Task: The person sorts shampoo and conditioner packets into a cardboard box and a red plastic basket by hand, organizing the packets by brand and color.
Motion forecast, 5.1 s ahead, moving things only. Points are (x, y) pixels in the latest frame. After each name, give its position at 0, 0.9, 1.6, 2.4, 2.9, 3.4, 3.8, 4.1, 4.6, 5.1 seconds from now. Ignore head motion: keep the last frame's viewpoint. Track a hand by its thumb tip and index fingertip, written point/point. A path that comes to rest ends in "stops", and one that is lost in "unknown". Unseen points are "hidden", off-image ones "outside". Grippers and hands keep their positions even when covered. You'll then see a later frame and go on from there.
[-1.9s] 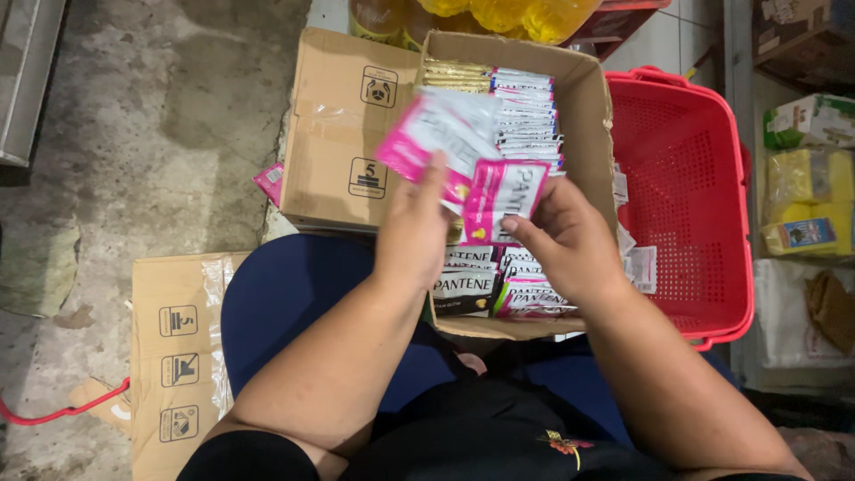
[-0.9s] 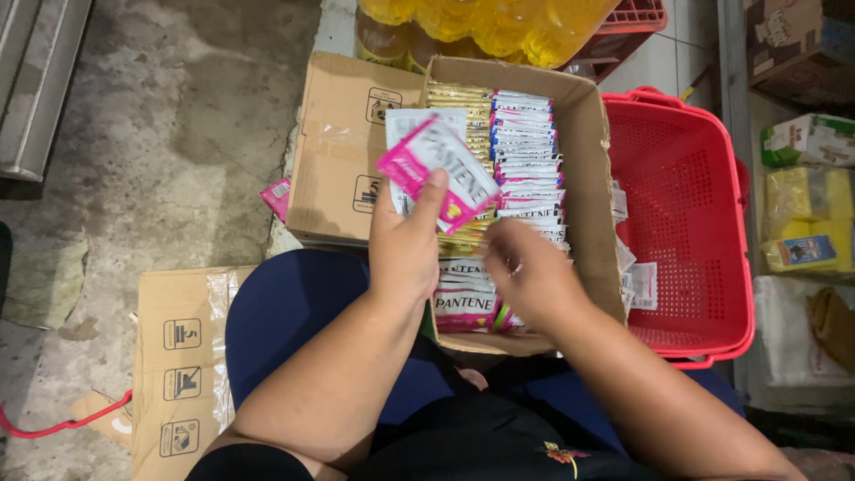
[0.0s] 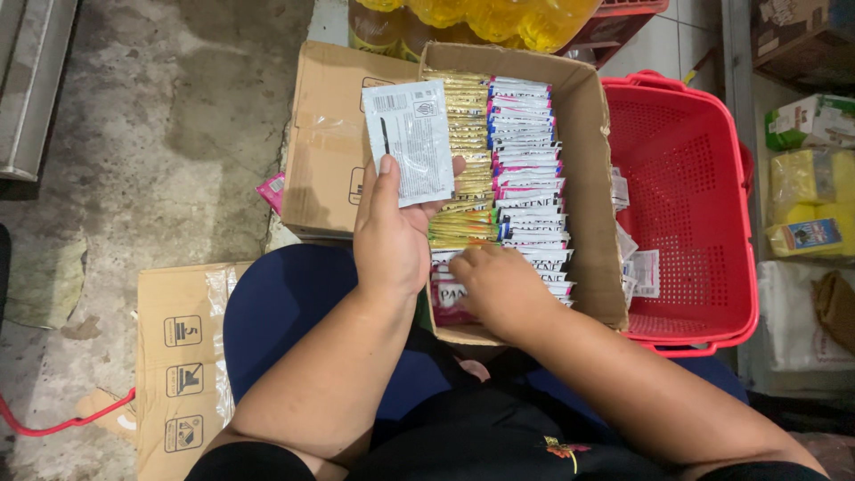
black and white Pantene sachet: (409, 140) (531, 235) (467, 299) (441, 291) (463, 301) (463, 301) (463, 301) (463, 301) (463, 301) hidden
bunch of mixed Pantene sachets: hidden hidden hidden hidden hidden (585, 180) (571, 188) (585, 259) (667, 273) (523, 243)
left hand: (387, 159)/(416, 135) (530, 266)/(543, 183) (445, 180)/(443, 145) (437, 178)/(435, 145) (418, 155)/(411, 130) (371, 159)/(368, 141) (357, 169)/(355, 155) (391, 154)/(389, 141) (537, 240)/(525, 167) (522, 241)/(525, 177)
right hand: (463, 303)/(461, 275) (554, 235)/(558, 189) (478, 304)/(457, 279) (461, 302)/(453, 271) (632, 328)/(620, 314) (578, 220)/(593, 161) (573, 217)/(568, 185) (592, 269)/(571, 256) (688, 282)/(687, 217) (533, 265)/(593, 205)

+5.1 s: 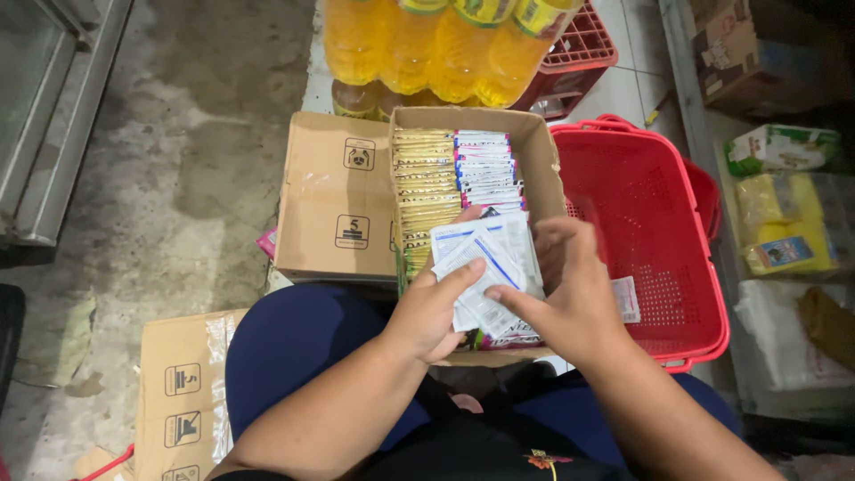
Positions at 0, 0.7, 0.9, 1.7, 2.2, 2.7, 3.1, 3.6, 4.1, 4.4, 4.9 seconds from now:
bunch of mixed Pantene sachets: (484, 267) (469, 255) (462, 256) (387, 210) (402, 220) (411, 228) (476, 262) (494, 310) (472, 240) (455, 226) (386, 196)
blue Pantene sachet: hidden (505, 263) (512, 265) (437, 340) (426, 322) (443, 333) stops
blue Pantene sachet: hidden hidden hidden hidden hidden hidden hidden (491, 255) (492, 277) (505, 261) (459, 290)
left hand: (481, 264)/(483, 211) (479, 261)/(488, 227) (486, 272)/(480, 217) (374, 215)/(373, 188) (391, 221)/(394, 198) (405, 226)/(403, 201) (479, 270)/(478, 229) (492, 302)/(495, 253) (469, 262)/(469, 215) (454, 243)/(437, 193) (387, 212)/(346, 172)
right hand: (494, 286)/(540, 230) (514, 299)/(515, 280) (521, 288)/(556, 242) (451, 339)/(441, 327) (448, 322)/(437, 298) (465, 283)/(466, 268) (496, 273)/(504, 253) (528, 260)/(530, 243) (535, 288)/(527, 268) (507, 275)/(527, 236) (473, 294)/(468, 270)

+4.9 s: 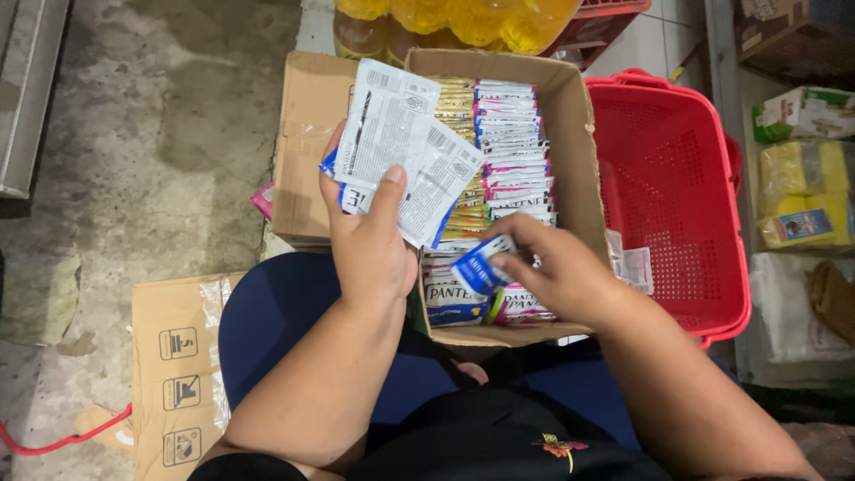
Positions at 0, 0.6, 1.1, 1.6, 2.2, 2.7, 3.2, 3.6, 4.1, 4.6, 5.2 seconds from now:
bunch of mixed Pantene sachets: (398, 154) (419, 160) (480, 200) (466, 212) (483, 236) (484, 239) (474, 222) (423, 174) (441, 192) (465, 211) (471, 219)
blue Pantene sachet: (484, 265) (445, 303) (461, 307) (461, 307) (461, 307) (461, 307) (461, 307) hidden hidden hidden hidden
black and white Pantene sachet: hidden hidden hidden (585, 191) (645, 220) (574, 222) (552, 237) (458, 298) (440, 289) (459, 304) (459, 304)
left hand: (400, 174)/(350, 124) (417, 182)/(377, 130) (472, 209)/(454, 157) (466, 204)/(446, 148) (487, 230)/(480, 169) (501, 237)/(495, 176) (486, 225)/(483, 170) (425, 173)/(383, 123) (446, 188)/(413, 134) (462, 201)/(448, 162) (479, 209)/(482, 179)
right hand: (493, 265)/(488, 239) (458, 300)/(448, 271) (558, 223)/(571, 200) (595, 216)/(592, 195) (589, 241)/(583, 208) (537, 248)/(539, 216) (577, 237)/(568, 218) (476, 302)/(476, 287) (455, 300)/(457, 274) (521, 233)/(533, 204) (493, 285)/(509, 241)

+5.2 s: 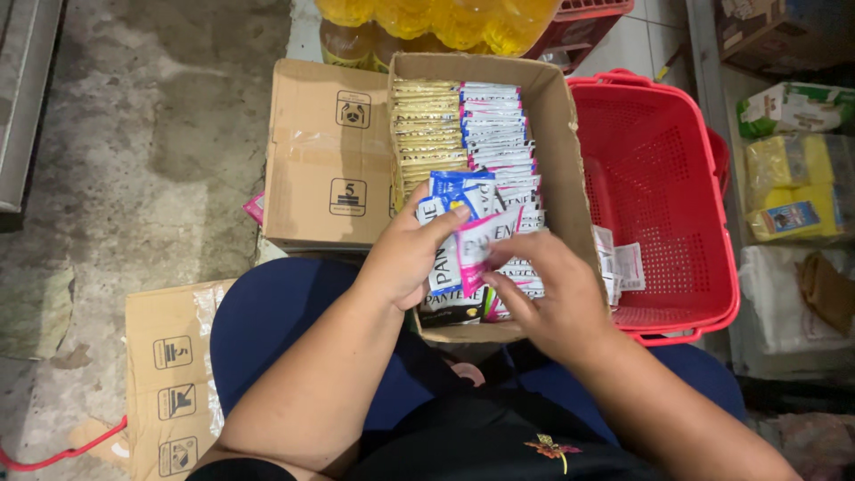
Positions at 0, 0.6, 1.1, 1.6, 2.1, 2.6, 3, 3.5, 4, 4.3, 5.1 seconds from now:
bunch of mixed Pantene sachets: (457, 220) (376, 181) (388, 191) (463, 199) (494, 230) (477, 215) (472, 205) (471, 208) (476, 213) hidden hidden
pink Pantene sachet: (488, 247) (431, 306) (428, 310) (463, 303) (463, 303) (463, 303) (463, 303) (463, 303) (463, 303) (463, 303) hidden
blue Pantene sachet: hidden hidden hidden (495, 232) (576, 245) (623, 276) (564, 286) (542, 289) (526, 282) stops
blue Pantene sachet: hidden hidden hidden hidden hidden hidden hidden hidden hidden (506, 232) (436, 300)
black and white Pantene sachet: hidden hidden hidden hidden hidden hidden hidden hidden hidden (450, 235) (410, 174)
left hand: (464, 210)/(467, 182) (363, 168)/(347, 140) (382, 179)/(368, 152) (469, 210)/(463, 178) (502, 263)/(497, 218) (466, 221)/(473, 198) (461, 212)/(464, 188) (462, 213)/(466, 190) (466, 222)/(473, 197) (481, 231)/(490, 205) (380, 174)/(389, 145)
right hand: (479, 285)/(493, 241) (454, 308)/(452, 294) (445, 305)/(444, 281) (500, 256)/(518, 203) (519, 274)/(513, 225) (552, 292)/(555, 278) (534, 302)/(536, 280) (512, 299)/(517, 266) (501, 308)/(498, 271) (529, 234)/(527, 225) (443, 295)/(445, 274)

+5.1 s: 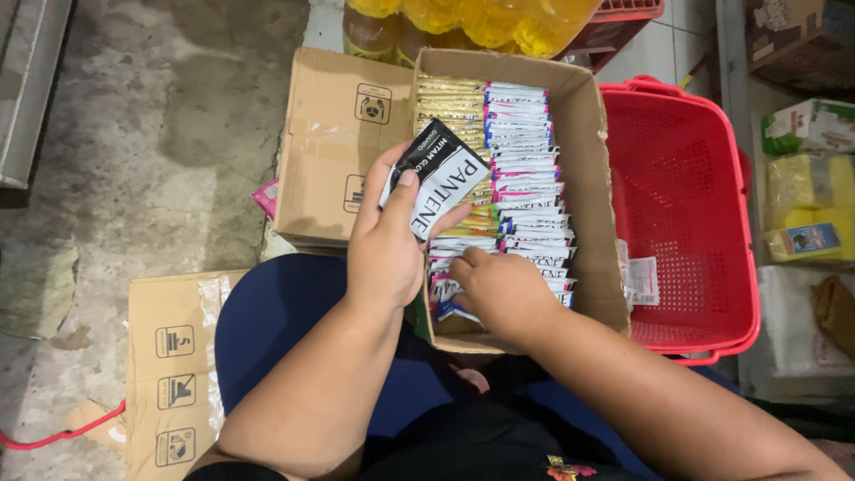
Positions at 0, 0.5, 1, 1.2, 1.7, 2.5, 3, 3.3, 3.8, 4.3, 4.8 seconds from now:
black and white Pantene sachet: (436, 178) (504, 230) (453, 308) (450, 307) (453, 310) (463, 310) stops
bunch of black and white sachets: hidden hidden hidden hidden hidden (552, 292) (544, 298) (553, 303) (604, 262) (580, 345) (486, 246)
left hand: (408, 177)/(418, 147) (480, 218)/(502, 200) (417, 187)/(415, 151) (411, 188)/(406, 153) (412, 190)/(408, 152) (337, 188)/(337, 174) (322, 191)/(324, 180) (328, 188)/(330, 178) (389, 173)/(390, 161) (529, 276)/(557, 276) (512, 272)/(521, 238)
right hand: (460, 301)/(463, 280) (519, 249)/(514, 223) (471, 319)/(467, 290) (465, 304)/(456, 284) (474, 314)/(459, 290) (575, 295)/(543, 264) (544, 291)/(523, 278) (543, 296)/(523, 287) (611, 262)/(613, 235) (604, 355)/(596, 299) (536, 265)/(556, 235)

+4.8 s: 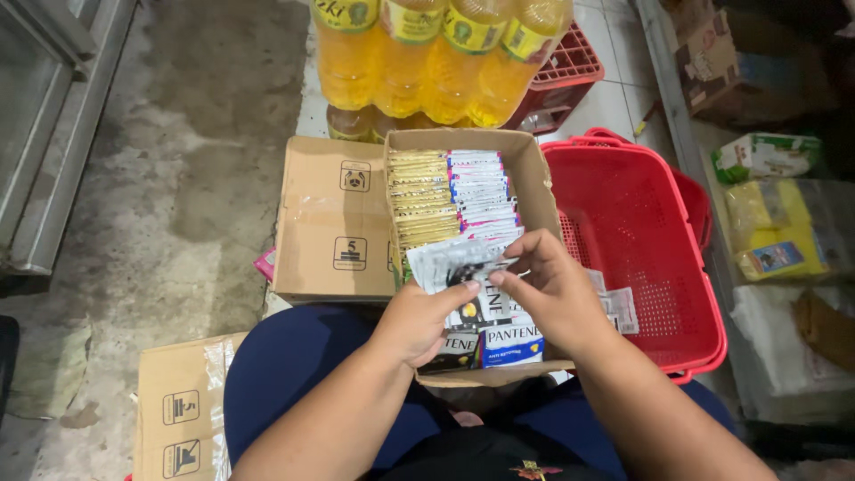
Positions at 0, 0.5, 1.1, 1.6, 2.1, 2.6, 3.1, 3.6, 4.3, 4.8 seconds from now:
bunch of black and white sachets: (448, 267) (344, 230) (381, 238) (417, 249) (422, 256) (386, 232) (389, 237) (405, 246) (422, 244) (414, 247)
black and white Pantene sachet: (484, 294) (467, 273) (424, 331) (435, 335) (435, 335) (435, 335) hidden hidden hidden hidden
black and white Pantene sachet: hidden hidden hidden hidden (494, 238) (474, 291) (425, 332) (436, 333) stops
black and white Pantene sachet: hidden hidden hidden hidden hidden hidden hidden hidden (467, 264) (498, 288)
left hand: (472, 288)/(479, 258) (352, 223)/(352, 193) (382, 231)/(390, 199) (421, 239)/(438, 222) (452, 259)/(457, 231) (422, 239)/(422, 215) (413, 238)/(421, 217) (406, 234)/(434, 218) (441, 244)/(457, 228) (432, 242)/(447, 224)
right hand: (491, 278)/(505, 251) (494, 273)/(497, 263) (440, 340)/(429, 310) (475, 284)/(465, 266) (534, 251)/(532, 246) (494, 307)/(493, 295) (442, 340)/(439, 317) (440, 318)/(445, 294) (493, 286)/(487, 277) (525, 297)/(524, 278)

